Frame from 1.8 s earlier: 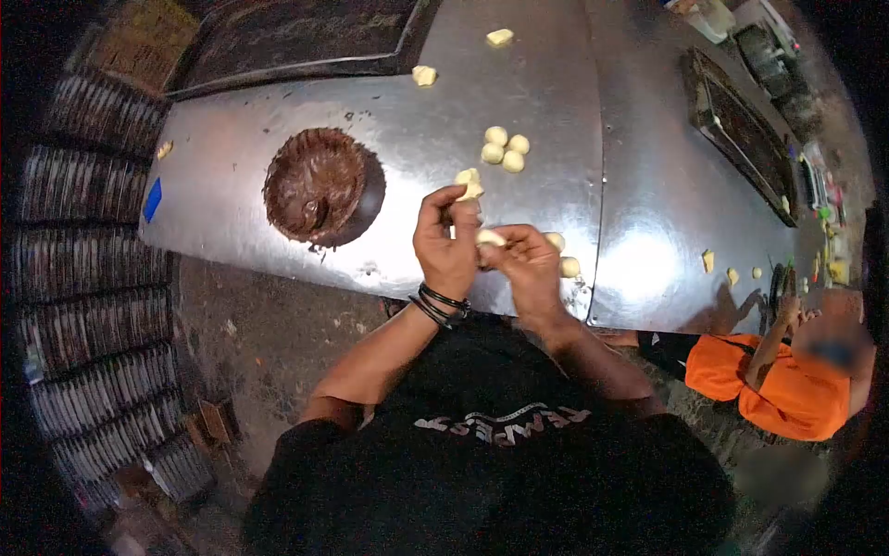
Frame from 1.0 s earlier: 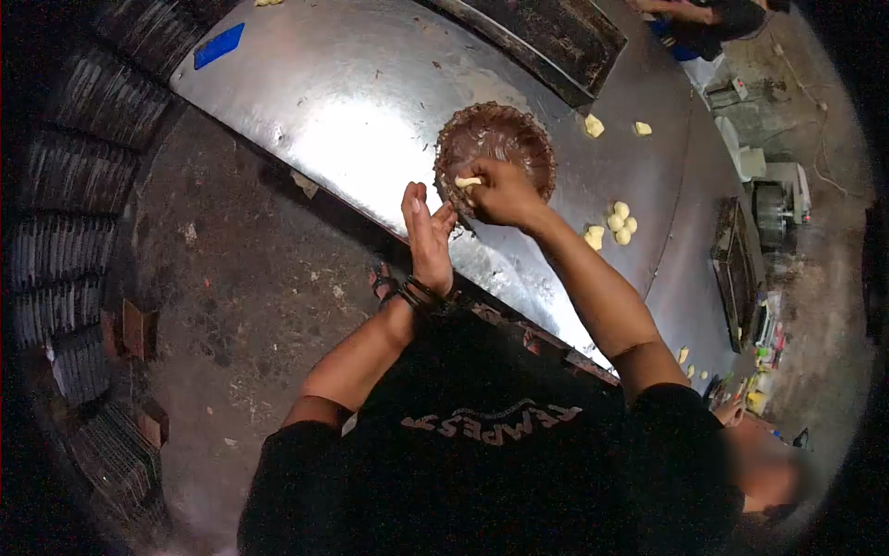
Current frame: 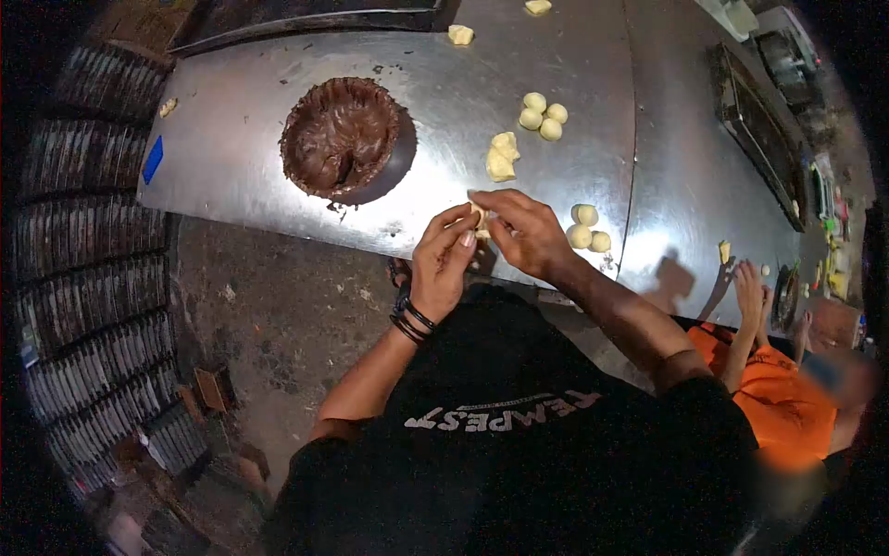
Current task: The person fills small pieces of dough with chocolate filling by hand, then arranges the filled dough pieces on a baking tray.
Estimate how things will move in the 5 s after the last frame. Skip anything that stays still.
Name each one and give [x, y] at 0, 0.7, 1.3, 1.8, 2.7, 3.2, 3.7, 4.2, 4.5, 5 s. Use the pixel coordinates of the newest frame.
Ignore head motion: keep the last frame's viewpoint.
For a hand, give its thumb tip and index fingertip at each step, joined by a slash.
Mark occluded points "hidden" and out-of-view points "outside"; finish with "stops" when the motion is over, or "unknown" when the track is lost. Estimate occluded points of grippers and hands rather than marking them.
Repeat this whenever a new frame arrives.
pale dough piece: [479, 220] [492, 231] [530, 231] [560, 232] [595, 231] hidden hidden hidden hidden hidden
cluster of dough balls: [586, 231] [586, 231] [586, 231] [587, 230] [588, 228] [588, 230] [584, 231] [628, 189] [762, 126] [735, 77]
left hand: [466, 233]/[472, 214] [400, 251]/[418, 245] [429, 246]/[438, 234] [490, 186]/[500, 188] [600, 191]/[588, 187] [544, 189]/[543, 177] [543, 217]/[549, 204] [610, 159]/[605, 149] [637, 180]/[632, 151] [647, 173]/[630, 145]
right hand: [497, 221]/[484, 197] [493, 233]/[498, 233] [499, 238]/[498, 232] [557, 222]/[556, 219] [584, 244]/[602, 219] [569, 246]/[611, 208] [565, 239]/[617, 210] [662, 194]/[658, 181] [781, 132]/[783, 127] [759, 82]/[762, 85]

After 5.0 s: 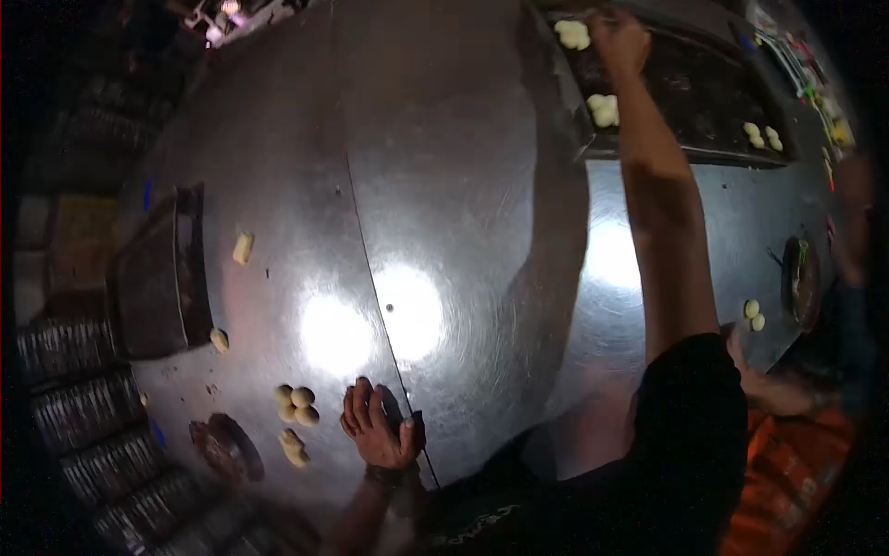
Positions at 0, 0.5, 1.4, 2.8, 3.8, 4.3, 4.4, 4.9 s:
cluster of dough balls: [296, 404] [296, 404] [303, 425] [355, 419] [633, 45] stops
pale dough piece: [243, 249] [243, 249] [243, 249] [243, 249] [243, 249] [240, 248] [228, 263] [224, 387]
pale dough piece: [219, 339] [219, 339] [219, 339] [219, 339] [219, 339] [219, 339] [219, 339] [221, 381]
left hand: [410, 417]/[378, 391] [366, 446]/[344, 431] [257, 457]/[247, 443] [303, 476]/[278, 471] [303, 471]/[281, 457] [298, 474]/[275, 462] [297, 476]/[275, 462] [294, 464]/[283, 458]
right hand: [604, 12]/[614, 10] [285, 319]/[277, 302] [300, 452]/[291, 427] [348, 470]/[339, 447] [402, 216]/[398, 206] [240, 254]/[245, 237] [226, 274]/[227, 256] [225, 403]/[222, 385]

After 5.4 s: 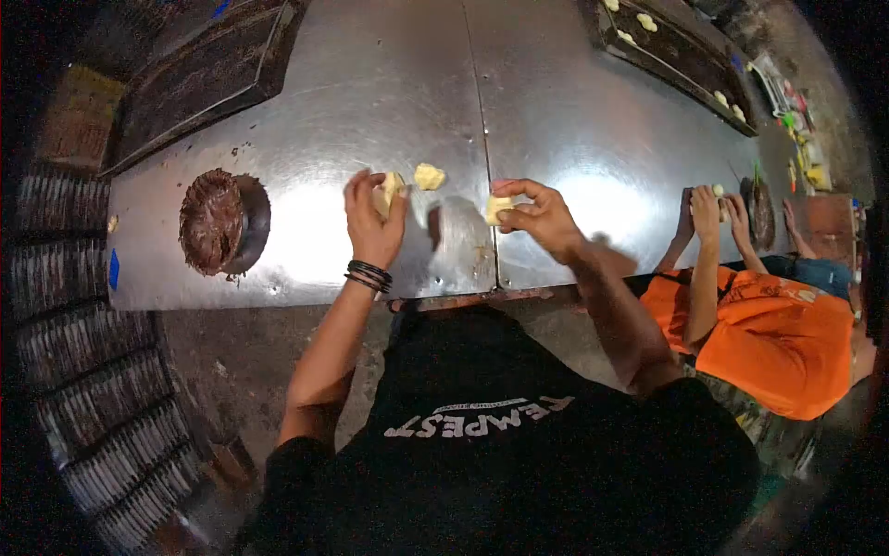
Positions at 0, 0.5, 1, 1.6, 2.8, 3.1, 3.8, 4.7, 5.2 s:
pale dough piece: [499, 210] [366, 304] [201, 257] [193, 253] [359, 257] [409, 236] [536, 189] stops
pale dough piece: [383, 199] [382, 204] [382, 204] [382, 204] [382, 204] [382, 204] [395, 192] [290, 322] [200, 259]
left hand: [401, 191]/[383, 175] [326, 259]/[293, 231] [190, 311]/[199, 292] [157, 296]/[171, 264] [265, 269]/[279, 258] [254, 227]/[269, 216] [401, 193]/[388, 178] [248, 293]/[244, 262] [179, 302]/[193, 276]
right hand: [500, 210]/[495, 190] [358, 290]/[331, 268] [205, 257]/[196, 253] [186, 246]/[180, 236] [373, 291]/[370, 281] [349, 267]/[344, 257] [519, 194]/[535, 171] [270, 323]/[261, 292] [200, 258]/[197, 253]

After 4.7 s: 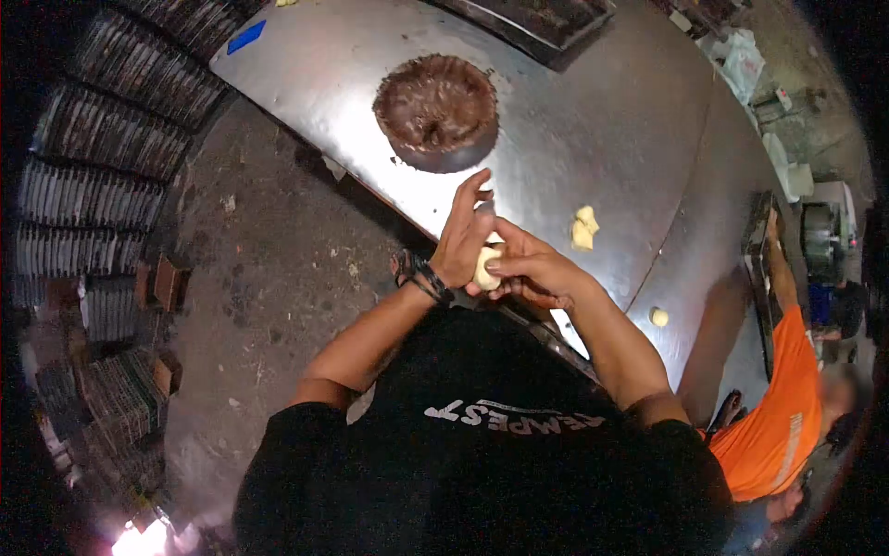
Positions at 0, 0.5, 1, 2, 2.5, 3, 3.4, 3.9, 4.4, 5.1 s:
pale dough piece: [588, 218] [588, 218] [588, 218] [588, 218] [588, 218] [575, 248] [609, 276] [581, 197] stops
pale dough piece: [488, 268] [422, 128] [511, 179] [530, 244] [581, 274] [620, 298] [644, 314] [691, 287] [667, 327] [667, 327]
pale dough piece: [582, 236] [582, 236] [582, 236] [582, 236] [582, 236] [562, 231] [603, 273] [582, 186] [560, 230] [408, 119]
left hand: [482, 210]/[483, 177] [337, 128]/[367, 121] [467, 141]/[496, 154] [493, 233]/[509, 229] [583, 170]/[583, 171] [586, 255]/[590, 240] [639, 266]/[639, 260] [607, 185]/[607, 177] [568, 200]/[561, 190] [335, 127]/[365, 122]
right hand: [492, 258]/[475, 216] [409, 119]/[404, 110] [517, 175]/[511, 141] [517, 257]/[521, 245] [522, 261]/[524, 255] [639, 307]/[640, 301] [675, 305]/[676, 295] [713, 291]/[716, 271] [557, 240]/[567, 213] [403, 118]/[402, 108]

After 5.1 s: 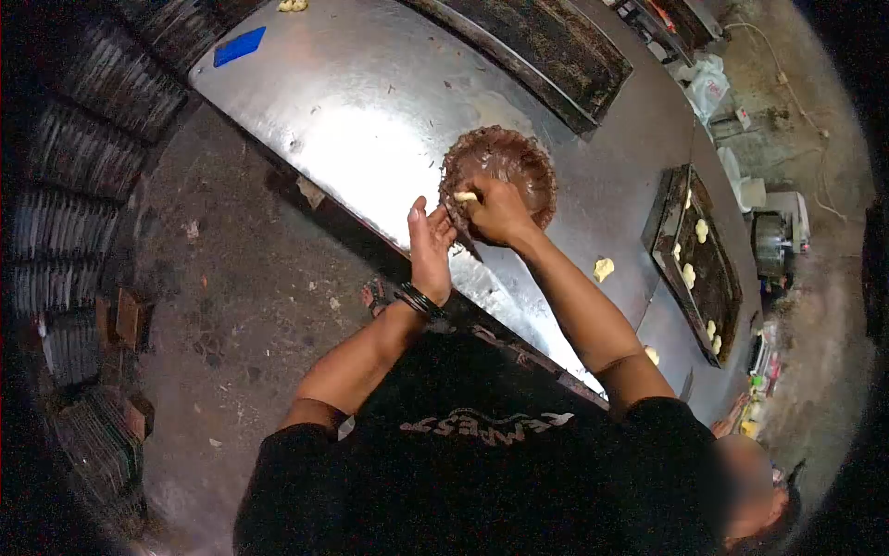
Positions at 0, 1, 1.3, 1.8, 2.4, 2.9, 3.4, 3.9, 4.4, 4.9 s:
pale dough piece: [603, 268] [603, 268] [603, 268] [603, 268] [610, 248] [614, 285] [615, 318] [490, 274] [515, 206] [581, 314]
pale dough piece: [465, 196] [591, 327] [583, 308] [588, 322] hidden hidden [656, 344] stops
left hand: [405, 213]/[422, 198] [589, 316]/[594, 315] [583, 299]/[586, 292] [606, 259]/[600, 252] [624, 244]/[625, 242] [646, 247]/[638, 271] [636, 285]/[632, 297] [434, 246]/[448, 227] [427, 211]/[435, 190] [593, 310]/[597, 308]
right hand: [472, 203]/[467, 189] [601, 330]/[595, 318] [589, 311]/[591, 296] [587, 334]/[586, 334] [583, 325]/[584, 322] [649, 332]/[647, 328] [648, 332]/[653, 309] [511, 280]/[493, 253] [534, 205]/[524, 192] [614, 327]/[603, 311]

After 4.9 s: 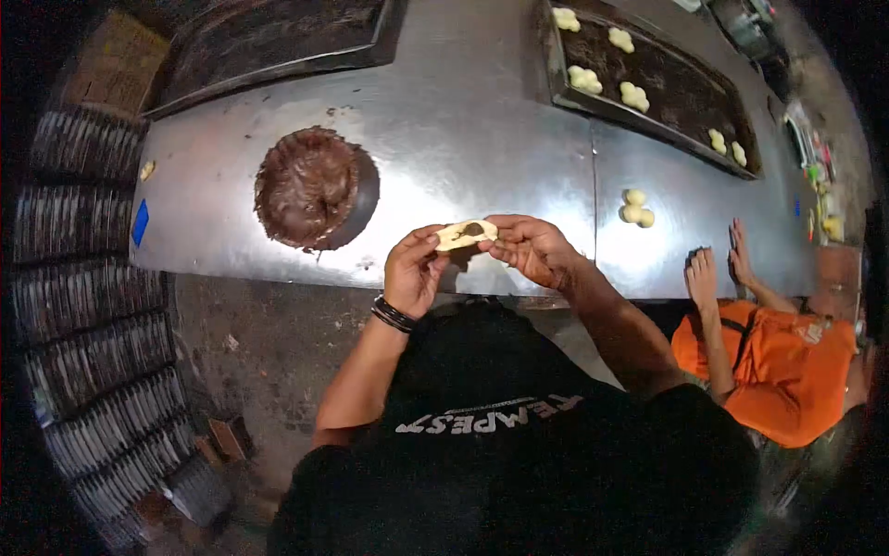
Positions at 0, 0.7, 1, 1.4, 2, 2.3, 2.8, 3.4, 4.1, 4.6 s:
pale dough piece: [632, 214] [632, 214] [632, 214] [632, 214] [675, 164] [697, 136] [727, 127] hidden hidden hidden
pale dough piece: [465, 234] [493, 243] [509, 253] [533, 268] [649, 210] [701, 126] [729, 119] hidden hidden hidden
pale dough piece: [646, 218] [646, 218] [646, 218] [646, 218] [683, 168] [701, 141] [733, 133] hidden hidden hidden
pale dough piece: [635, 199] [635, 199] [635, 199] [635, 199] [681, 155] [705, 131] [735, 124] hidden hidden hidden
left hand: [435, 232]/[448, 224] [430, 276]/[450, 273] [384, 253]/[403, 245] [503, 159]/[521, 169] [649, 172]/[639, 194] [568, 168]/[556, 156] [572, 185]/[556, 162] [399, 502]/[310, 412] [206, 325]/[224, 302] [195, 251]/[211, 250]
right hand: [500, 227]/[482, 215] [501, 271]/[503, 269] [478, 253]/[474, 247] [523, 273]/[523, 259] [630, 219]/[645, 197] [688, 131]/[687, 121] [724, 67]/[714, 58] [295, 450]/[216, 331] [354, 256]/[353, 254] [277, 274]/[279, 273]

